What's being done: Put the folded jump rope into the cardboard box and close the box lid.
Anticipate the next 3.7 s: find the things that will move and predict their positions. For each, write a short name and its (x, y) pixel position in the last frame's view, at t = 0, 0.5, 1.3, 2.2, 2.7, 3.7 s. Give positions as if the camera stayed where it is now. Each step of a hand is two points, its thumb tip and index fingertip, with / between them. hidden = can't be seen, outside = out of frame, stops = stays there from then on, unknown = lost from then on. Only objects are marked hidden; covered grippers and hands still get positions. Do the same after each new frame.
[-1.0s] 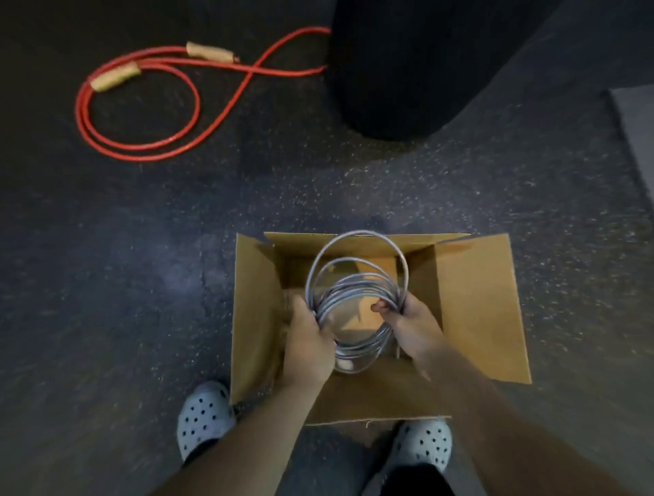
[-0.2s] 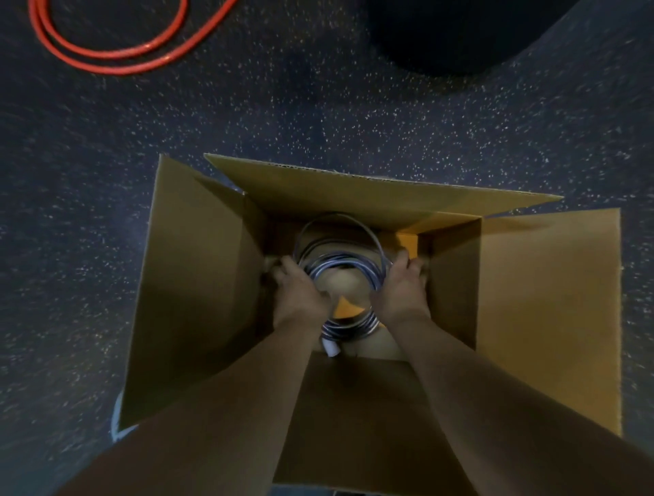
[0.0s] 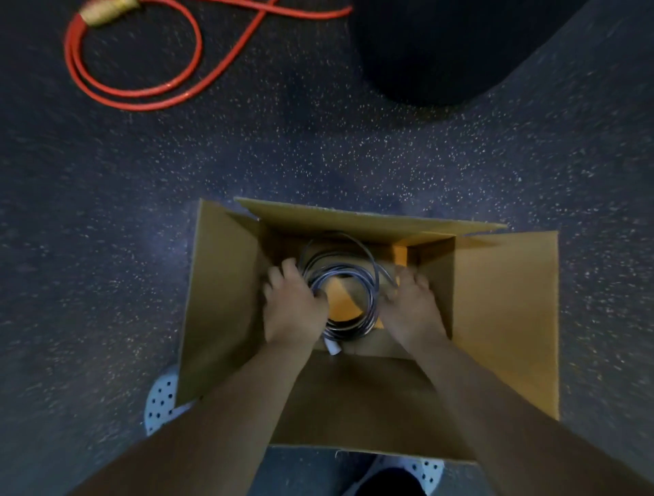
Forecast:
brown cardboard box: (358, 327) (357, 303) (356, 319) (352, 293) (364, 308) (351, 305)
left hand: (322, 288)/(296, 261) (257, 322)/(218, 266) (359, 328)/(332, 252) (318, 364)/(322, 273) (366, 272)/(340, 229) (326, 311)/(322, 268)
right hand: (377, 295)/(398, 262) (407, 230)/(413, 163) (402, 326)/(426, 282) (378, 372)/(376, 294) (402, 270)/(423, 223) (378, 312)/(389, 272)

